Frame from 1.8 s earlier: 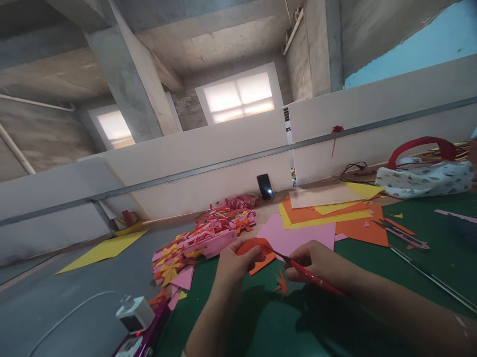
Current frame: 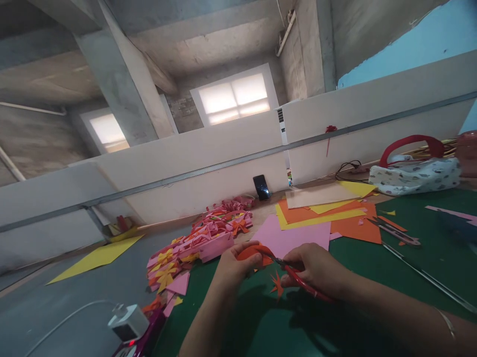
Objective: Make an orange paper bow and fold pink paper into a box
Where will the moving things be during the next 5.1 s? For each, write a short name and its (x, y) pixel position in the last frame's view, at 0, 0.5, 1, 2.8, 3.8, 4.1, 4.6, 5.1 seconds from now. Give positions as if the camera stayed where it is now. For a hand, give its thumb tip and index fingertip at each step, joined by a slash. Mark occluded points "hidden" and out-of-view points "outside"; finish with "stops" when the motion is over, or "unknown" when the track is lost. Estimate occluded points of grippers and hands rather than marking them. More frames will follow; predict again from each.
red-handled scissors: (291, 272) (291, 274) (290, 273) (291, 260) (299, 243) (298, 244) (292, 251) (288, 268)
small orange paper cutout: (256, 251) (256, 252) (257, 252) (278, 280) (276, 253) (274, 248) (250, 240) (240, 239)
left hand: (266, 255)/(261, 244) (266, 256)/(261, 244) (267, 256)/(263, 245) (290, 295)/(280, 250) (263, 253)/(268, 245) (282, 268)/(278, 258) (256, 245)/(252, 245) (244, 241)/(240, 241)
right hand: (279, 284)/(297, 285) (279, 284)/(297, 283) (280, 281)/(297, 282) (283, 274)/(276, 259) (285, 255)/(282, 240) (285, 255)/(280, 237) (278, 260)/(277, 252) (272, 282)/(283, 286)

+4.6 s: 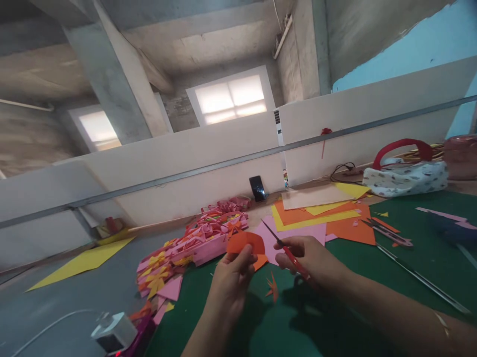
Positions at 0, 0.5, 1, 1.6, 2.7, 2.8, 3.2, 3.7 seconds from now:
red-handled scissors: (288, 254) (284, 272) stops
small orange paper cutout: (246, 243) (235, 241) (238, 242) (239, 243) (240, 244) (240, 244) (242, 245) (244, 245)
left hand: (252, 248)/(248, 248) (239, 244)/(236, 244) (243, 246)/(241, 246) (243, 245)/(242, 246) (244, 245)/(242, 247) (244, 244)/(242, 247) (247, 246)/(246, 246) (248, 246)/(247, 246)
right hand: (274, 263)/(274, 255) (268, 286)/(279, 291) (268, 283)/(278, 291) (269, 284)/(282, 287) (269, 283)/(289, 287) (269, 282)/(287, 288) (268, 284)/(284, 284) (268, 282)/(286, 284)

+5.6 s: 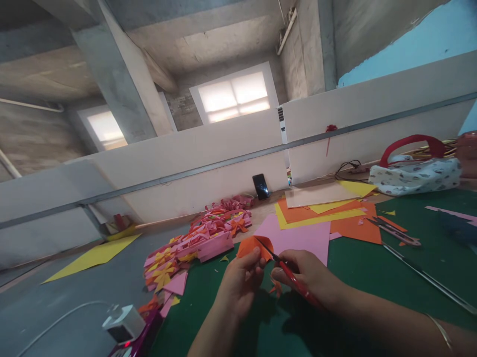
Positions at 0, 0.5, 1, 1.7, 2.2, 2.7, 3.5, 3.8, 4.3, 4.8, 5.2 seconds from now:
small orange paper cutout: (254, 247) (256, 247) (252, 244) (246, 241) (248, 242) (258, 249) stops
right hand: (272, 277)/(278, 278) (278, 275)/(275, 269) (282, 274)/(276, 260) (290, 288)/(275, 273) (285, 285)/(273, 264) (283, 283)/(273, 262) (280, 280)/(274, 272) (286, 280)/(274, 272) (285, 280)/(278, 274) (285, 278)/(281, 274) (281, 275)/(275, 269)

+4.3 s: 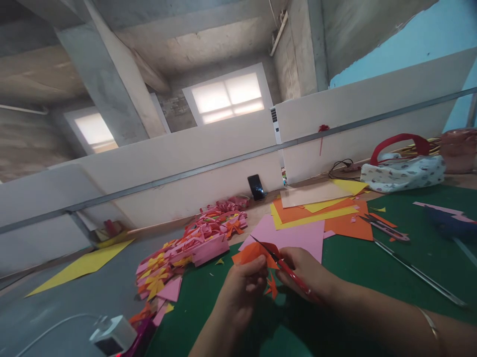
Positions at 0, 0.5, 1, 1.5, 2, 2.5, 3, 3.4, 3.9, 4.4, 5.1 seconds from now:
red-handled scissors: (283, 265) (283, 265) (282, 265) (283, 264) (282, 264) (288, 258) (294, 243) (294, 246) (288, 252) (284, 269) (286, 264)
small orange paper cutout: (256, 252) (256, 252) (254, 252) (252, 250) (253, 249) (234, 242) (257, 252) (271, 257) (265, 260) (239, 246) (250, 247)
left hand: (265, 260)/(265, 260) (265, 259)/(264, 261) (264, 259)/(262, 256) (261, 256)/(256, 258) (262, 256)/(257, 254) (247, 246)/(242, 246) (256, 258)/(265, 259) (259, 255)/(264, 247) (272, 258)/(268, 255) (243, 244)/(240, 244) (256, 245)/(251, 245)
right hand: (280, 281)/(273, 275) (279, 279)/(276, 276) (276, 277)/(270, 270) (280, 279)/(270, 262) (280, 283)/(270, 266) (283, 275)/(275, 262) (274, 244)/(277, 245) (283, 264)/(279, 247) (276, 265)/(272, 245) (271, 282)/(278, 291) (272, 278)/(273, 277)

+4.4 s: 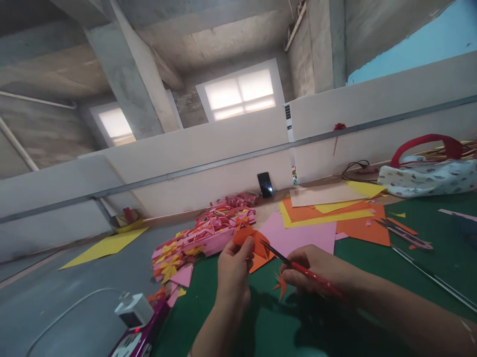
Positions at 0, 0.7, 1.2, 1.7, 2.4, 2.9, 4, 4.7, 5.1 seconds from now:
red-handled scissors: (295, 266) (297, 261) (295, 259) (296, 259) (297, 260) (298, 260) (305, 243) (301, 247) (299, 254)
small orange paper cutout: (250, 240) (261, 241) (266, 246) (268, 246) (270, 247) (271, 247) (260, 239) (276, 253) (256, 236)
left hand: (254, 238)/(250, 238) (267, 240)/(262, 239) (274, 245)/(268, 243) (274, 244)/(271, 245) (275, 245)/(270, 246) (275, 245)/(270, 245) (261, 240)/(257, 239) (282, 255)/(275, 255) (259, 242)/(253, 242)
right hand: (283, 277)/(289, 286) (283, 273)/(284, 273) (287, 274)/(281, 267) (283, 275)/(284, 272) (283, 272)/(289, 272) (288, 275)/(289, 273) (284, 253)/(287, 237) (291, 261)/(285, 240) (284, 266)/(285, 257)

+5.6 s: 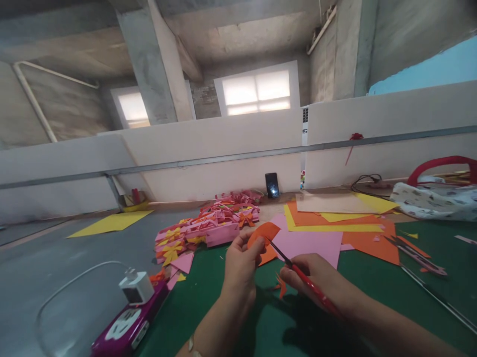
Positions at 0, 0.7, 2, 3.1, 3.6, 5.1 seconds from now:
small orange paper cutout: (263, 234) (269, 236) (270, 237) (280, 240) (281, 240) (283, 242)
left hand: (266, 237)/(258, 234) (274, 240)/(264, 236) (272, 239)/(265, 236) (282, 246)/(273, 245) (282, 244)/(273, 245) (286, 248)/(276, 246)
right hand: (281, 275)/(298, 289) (277, 275)/(295, 287) (276, 272)/(294, 287) (286, 273)/(286, 274) (288, 273)/(291, 277) (286, 268)/(285, 276)

